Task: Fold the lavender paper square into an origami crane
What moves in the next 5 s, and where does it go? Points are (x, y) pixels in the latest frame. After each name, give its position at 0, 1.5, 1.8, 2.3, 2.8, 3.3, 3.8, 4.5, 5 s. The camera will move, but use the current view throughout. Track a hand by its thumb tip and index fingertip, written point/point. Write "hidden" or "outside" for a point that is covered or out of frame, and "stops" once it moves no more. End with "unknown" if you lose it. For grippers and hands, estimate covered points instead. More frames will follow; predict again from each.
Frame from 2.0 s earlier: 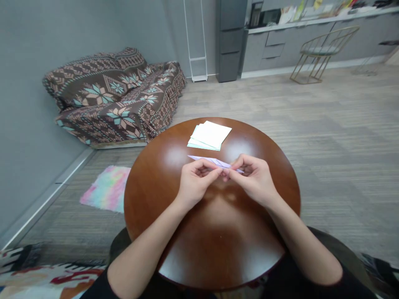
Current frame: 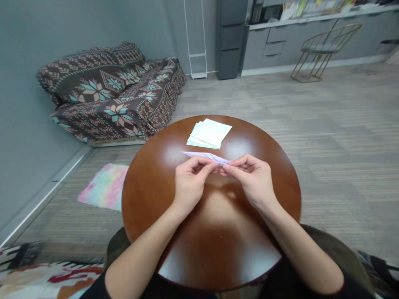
folded lavender paper: (210, 157) (204, 163) (205, 164) (207, 167) (206, 167) (206, 164) (207, 167) (205, 165) (208, 169)
left hand: (218, 164)/(216, 166) (218, 168)/(223, 163) (219, 170)/(224, 163) (222, 167)/(220, 161) (218, 166)/(218, 161) (220, 167)/(223, 163) (222, 167)/(223, 163) (221, 169)/(224, 165) (221, 167)/(221, 162)
right hand: (223, 166)/(231, 167) (224, 166)/(224, 167) (224, 165)/(224, 168) (229, 164)/(227, 171) (225, 165)/(225, 169) (226, 166)/(229, 169) (231, 163)/(232, 165) (231, 163)/(232, 168) (243, 155)/(244, 162)

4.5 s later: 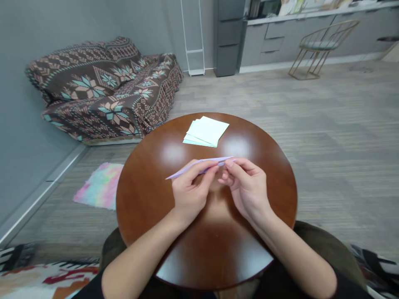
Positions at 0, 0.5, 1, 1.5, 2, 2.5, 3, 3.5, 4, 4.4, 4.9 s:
folded lavender paper: (200, 164) (203, 168) (198, 163) (203, 169) (205, 169) (201, 162) (208, 155) (209, 157) (214, 159) (203, 155) (205, 155)
left hand: (216, 168)/(219, 164) (216, 166)/(216, 161) (213, 164)/(214, 160) (219, 168)/(218, 164) (220, 167)/(218, 163) (217, 170)/(206, 150) (218, 167)/(213, 165) (210, 162)/(210, 169) (219, 168)/(215, 178) (205, 160)/(202, 173) (205, 157)/(203, 166)
right hand: (226, 162)/(228, 167) (239, 154)/(239, 160) (224, 165)/(224, 163) (227, 163)/(232, 174) (235, 157)/(237, 164) (215, 169)/(218, 168) (214, 172)/(215, 178) (212, 174)/(217, 181) (215, 173)/(217, 179) (214, 177)/(215, 179) (219, 167)/(215, 174)

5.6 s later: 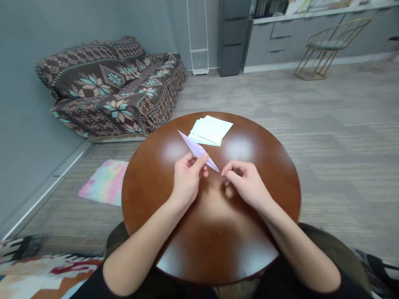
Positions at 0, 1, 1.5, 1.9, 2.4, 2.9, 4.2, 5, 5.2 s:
folded lavender paper: (199, 151) (208, 155) (202, 153) (214, 161) (222, 167) (220, 156) (219, 161) (221, 170) (221, 169)
left hand: (212, 156)/(208, 159) (214, 156)/(215, 162) (215, 158)/(212, 161) (225, 165)/(222, 171) (231, 173)/(232, 176) (215, 154)/(221, 165) (223, 163)/(221, 162) (222, 163)/(218, 170) (219, 160)/(216, 167)
right hand: (226, 174)/(224, 179) (221, 167)/(220, 172) (224, 172)/(224, 177) (224, 167)/(224, 173) (227, 166)/(229, 173) (228, 165)/(228, 166) (228, 167)/(227, 164) (228, 170)/(227, 174) (230, 168)/(228, 172)

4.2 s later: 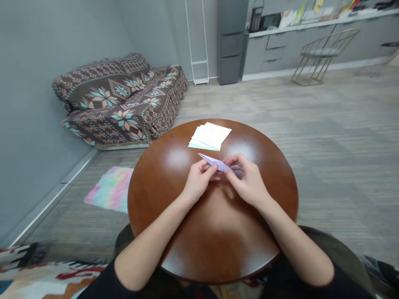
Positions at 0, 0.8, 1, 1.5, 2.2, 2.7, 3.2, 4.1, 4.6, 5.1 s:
folded lavender paper: (218, 164) (220, 172) (221, 171) (220, 169) (220, 169) (222, 162) stops
left hand: (222, 166)/(221, 165) (221, 166)/(217, 172) (219, 163)/(216, 170) (218, 163)/(215, 162) (216, 161)/(212, 158) (221, 165)/(218, 167) (221, 165)/(217, 167) (224, 167)/(219, 169) (225, 170)/(222, 169) (221, 164)/(219, 169)
right hand: (227, 170)/(225, 166) (227, 173)/(227, 177) (229, 171)/(227, 174) (221, 169)/(223, 170) (222, 169)/(226, 169) stops

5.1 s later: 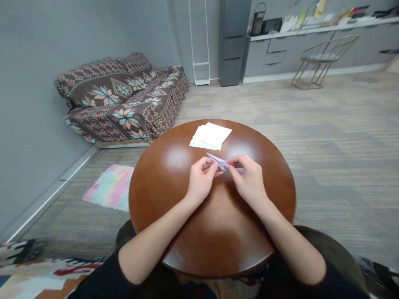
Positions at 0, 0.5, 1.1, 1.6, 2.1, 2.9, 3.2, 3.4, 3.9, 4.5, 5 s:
left hand: (222, 162)/(219, 168) (222, 162)/(218, 167) (225, 166)/(220, 169) (219, 162)/(216, 169) (215, 159)/(214, 162) (218, 165)/(218, 164) (217, 163)/(217, 163) (218, 161)/(217, 162) (220, 163)/(220, 163) (221, 164)/(217, 163) (224, 174)/(229, 172)
right hand: (229, 165)/(228, 168) (227, 165)/(228, 169) (227, 165)/(226, 172) (226, 168)/(225, 174) (225, 168)/(220, 166) (226, 168)/(228, 164) (234, 160)/(237, 159) (224, 164)/(227, 166) (233, 159)/(233, 165) (236, 155)/(239, 154) (220, 171)/(226, 168)

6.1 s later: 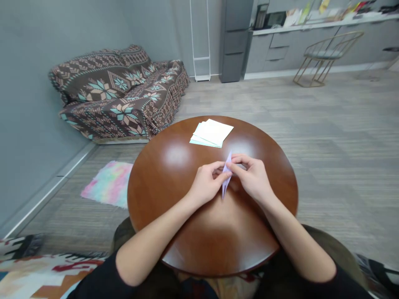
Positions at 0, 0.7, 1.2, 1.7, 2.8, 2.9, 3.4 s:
folded lavender paper: (227, 174) (229, 174) (216, 161) (219, 160) (227, 164) (230, 166) (224, 176)
left hand: (232, 173)/(235, 167) (235, 180)/(234, 176) (223, 162)/(219, 162) (219, 159)/(209, 146) (229, 168)/(222, 160) (232, 171)/(228, 165) (235, 171)/(229, 175)
right hand: (228, 164)/(229, 167) (230, 161)/(237, 156) (219, 169)/(223, 173) (230, 162)/(232, 163) (252, 148)/(256, 145) (239, 159)/(239, 158) (227, 167)/(231, 170)

